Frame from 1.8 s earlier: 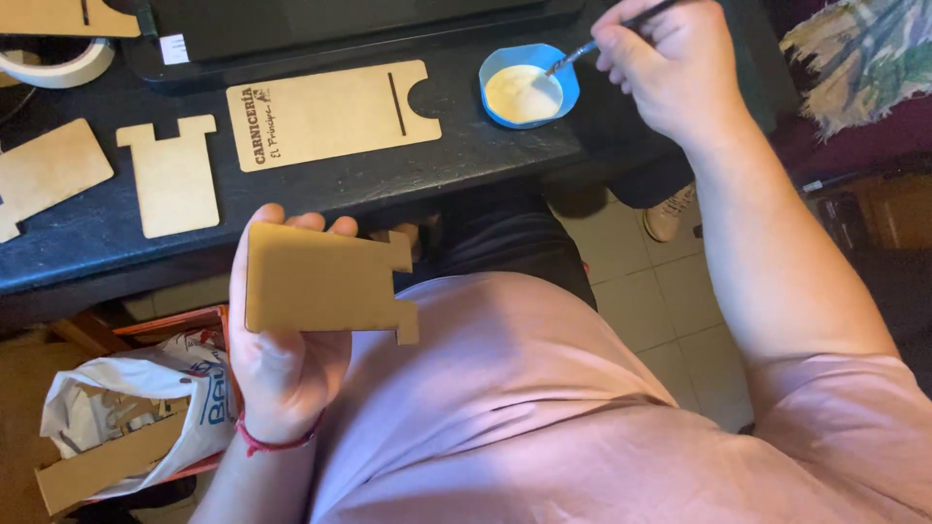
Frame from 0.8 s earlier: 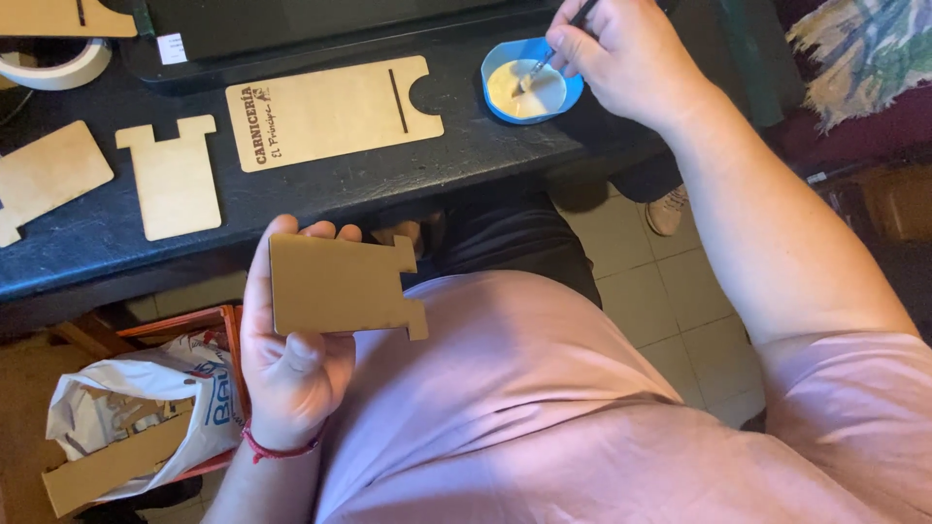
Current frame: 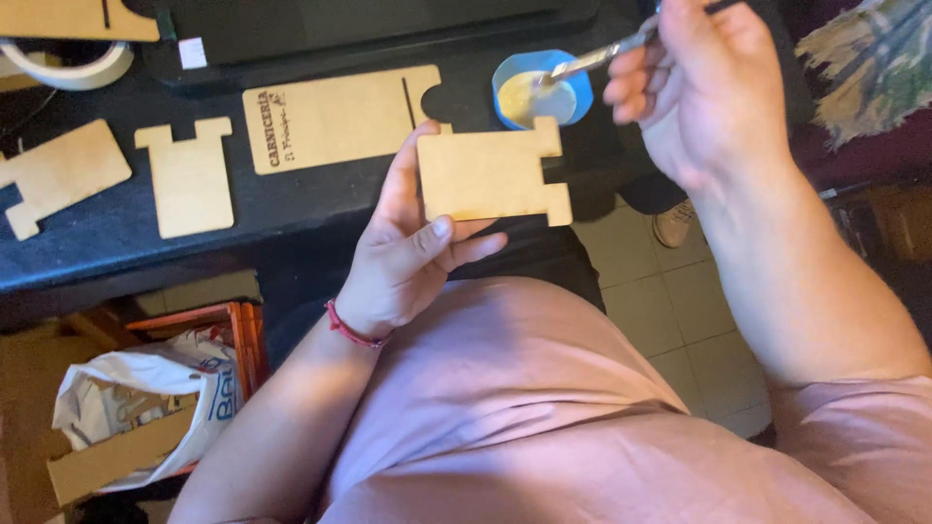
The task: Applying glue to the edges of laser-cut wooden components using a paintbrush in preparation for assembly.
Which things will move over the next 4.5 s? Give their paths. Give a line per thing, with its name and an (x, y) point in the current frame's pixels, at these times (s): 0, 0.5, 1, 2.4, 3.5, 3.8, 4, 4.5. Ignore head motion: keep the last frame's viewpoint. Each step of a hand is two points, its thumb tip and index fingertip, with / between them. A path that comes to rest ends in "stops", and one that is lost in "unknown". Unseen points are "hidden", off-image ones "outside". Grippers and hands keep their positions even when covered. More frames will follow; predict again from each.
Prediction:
wooden cutout with two tabs: (486, 176) (463, 203) (436, 236) (425, 276) (408, 298) (408, 303) (402, 304) (401, 308)
black-handled paintbrush: (652, 32) (656, 175) (691, 203) (720, 200) (721, 292) (733, 264) (733, 277) (750, 272)
left hand: (450, 226)/(432, 130) (422, 268)/(408, 147) (381, 307)/(377, 166) (358, 357)/(367, 199) (325, 384)/(355, 210) (320, 393)/(358, 219) (311, 394)/(353, 220) (311, 392)/(356, 218)
right hand: (668, 2)/(666, 31) (620, 174)/(633, 168) (672, 203)/(678, 187) (737, 208)/(752, 200) (710, 307)/(719, 275) (742, 281)/(751, 260) (758, 300)/(749, 271) (763, 294)/(758, 274)

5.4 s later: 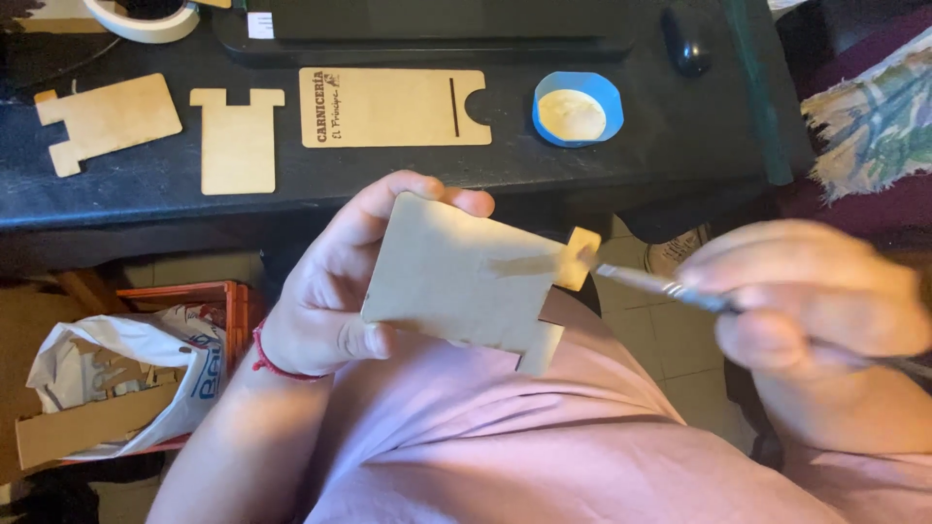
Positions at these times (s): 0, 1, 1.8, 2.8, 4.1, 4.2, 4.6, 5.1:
wooden cutout with two tabs: (467, 275) (458, 284) (456, 276) (456, 268) (453, 231) (449, 232) (442, 227) (439, 238)
black-handled paintbrush: (760, 317) (753, 313) (750, 343) (700, 359) (706, 319) (702, 344) (701, 347) (711, 332)
left hand: (384, 344)/(431, 189) (371, 348)/(432, 191) (370, 336)/(428, 180) (382, 338)/(439, 178) (402, 306)/(420, 144) (387, 306)/(417, 144) (378, 303)/(410, 139) (359, 314)/(410, 146)
right hand: (761, 330)/(760, 310) (754, 314)/(762, 293) (770, 363)/(759, 328) (678, 364)/(706, 355) (695, 336)/(724, 328) (690, 342)/(717, 337) (692, 360)/(698, 337) (718, 352)/(720, 328)

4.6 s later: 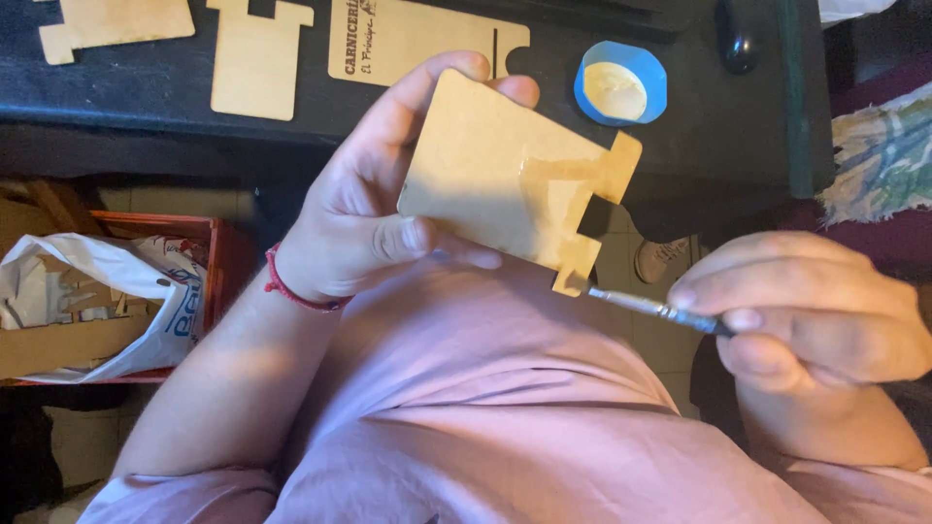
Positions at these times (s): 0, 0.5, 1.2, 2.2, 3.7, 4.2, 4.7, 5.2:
wooden cutout with two tabs: (508, 170) (505, 181) (503, 193) (514, 202) (529, 210) (527, 201) stops
black-handled paintbrush: (757, 336) (765, 323) (781, 325) (746, 322) (761, 281) (752, 348) (770, 269) (726, 343)
left hand: (437, 242)/(477, 68) (419, 249)/(477, 75) (417, 257)/(480, 84) (431, 280)/(496, 98) (448, 275)/(501, 113) (443, 271)/(494, 103) (444, 263)/(501, 96) (442, 260)/(506, 93)
right hand: (749, 348)/(752, 326) (777, 343)/(769, 321) (786, 350)/(782, 329) (730, 340)/(745, 319) (741, 300)/(794, 295) (728, 330)/(779, 338) (742, 277)/(794, 301) (689, 356)/(709, 331)

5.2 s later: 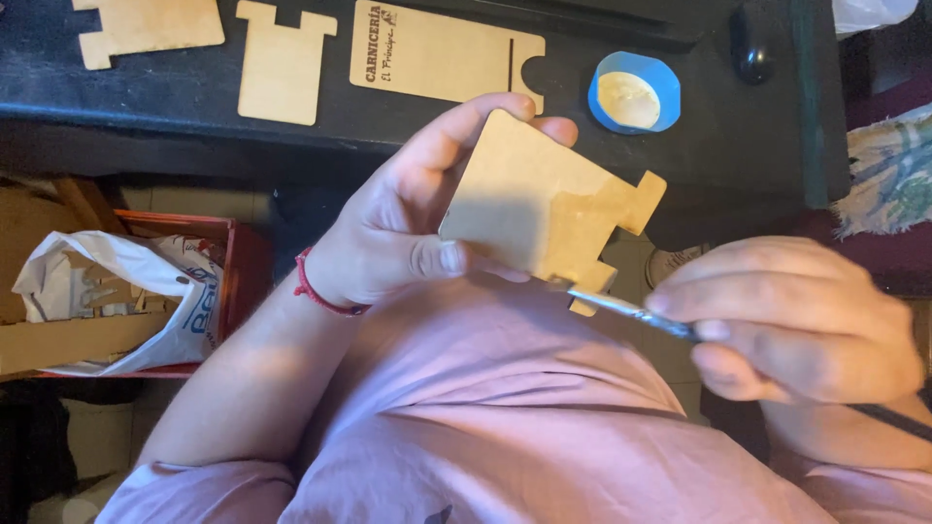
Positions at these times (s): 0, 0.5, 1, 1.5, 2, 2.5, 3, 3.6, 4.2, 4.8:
wooden cutout with two tabs: (539, 204) (537, 221) (543, 227) (535, 220) (539, 215) (537, 206) (534, 204) (528, 231) (531, 188) (524, 191)
black-handled paintbrush: (735, 348) (773, 251) (794, 268) (732, 411) (775, 316) (722, 379) (749, 348) (769, 293) (772, 386) (734, 375)
left hand: (461, 261)/(523, 103) (455, 273)/(520, 116) (458, 287)/(529, 126) (453, 280)/(517, 116) (464, 275)/(523, 118) (465, 267)/(523, 113) (461, 268)/(520, 109) (447, 278)/(525, 117) (451, 247)/(503, 83) (447, 253)/(513, 90)
right hand: (698, 360)/(719, 336) (770, 256)/(784, 245) (790, 273)/(805, 270) (700, 393)/(722, 378) (758, 315)/(774, 330) (671, 383)/(734, 373) (710, 338)/(773, 349) (752, 289)/(773, 287) (813, 426)/(762, 358) (727, 391)/(748, 376)

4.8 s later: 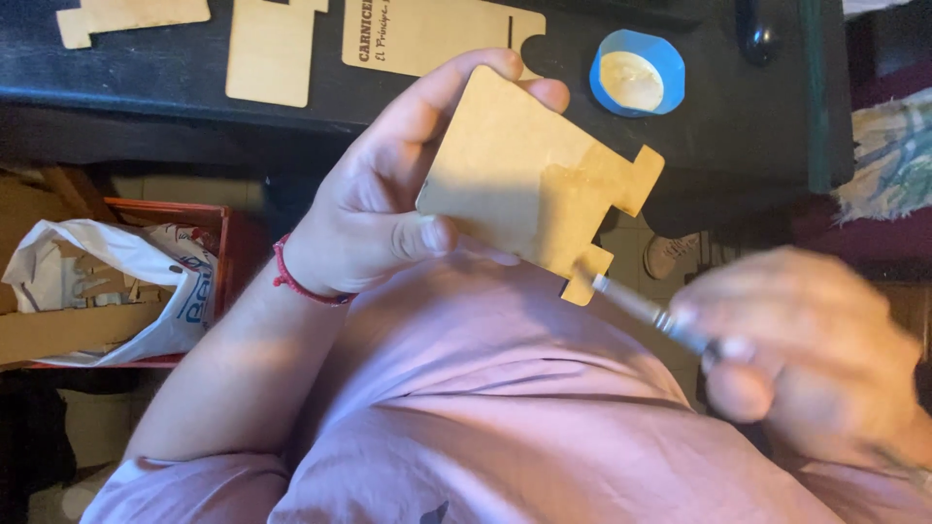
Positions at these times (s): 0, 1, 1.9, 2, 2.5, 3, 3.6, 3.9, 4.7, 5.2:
wooden cutout with two tabs: (527, 175) (525, 175) (528, 193) (530, 200) (530, 198) (533, 187) (539, 199) (536, 198) (541, 203) (541, 208)
black-handled paintbrush: (743, 365) (766, 317) (782, 235) (771, 280) (758, 292) (733, 334) (736, 306) (754, 295) (738, 337) (713, 388)
left hand: (447, 240)/(515, 67) (440, 247)/(510, 63) (447, 258)/(518, 81) (449, 260)/(519, 84) (458, 263)/(529, 92) (462, 257)/(525, 82) (470, 267)/(532, 96) (468, 267)/(531, 92) (471, 268)/(536, 97) (477, 277)/(539, 106)
right hand: (736, 382)/(757, 366) (776, 369)/(752, 324) (779, 239)/(787, 253) (774, 291)/(788, 283) (757, 316)/(815, 322) (699, 357)/(763, 346) (719, 297)/(762, 296) (709, 314)/(760, 304) (690, 355)/(750, 339) (680, 350)/(647, 329)

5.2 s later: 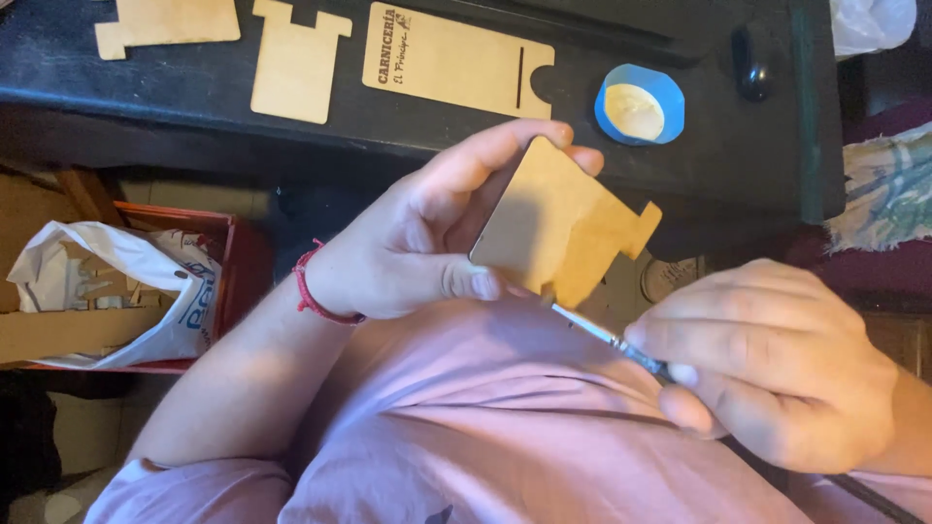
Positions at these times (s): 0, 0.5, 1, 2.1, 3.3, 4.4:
wooden cutout with two tabs: (558, 226) (532, 252) (544, 275) (586, 174) (592, 175) (485, 184)
black-handled paintbrush: (714, 402) (874, 166) (799, 205) (710, 217) (717, 206) (712, 92)
left hand: (498, 287)/(556, 133) (430, 279)/(540, 135) (556, 190)/(651, 103) (559, 255)/(584, 91) (514, 293)/(546, 50) (456, 272)/(426, 99)
right hand: (682, 365)/(651, 344) outside/(886, 188) (753, 195)/(679, 139) (653, 196)/(652, 219) (658, 193)/(659, 207) (680, 98)/(671, 88)

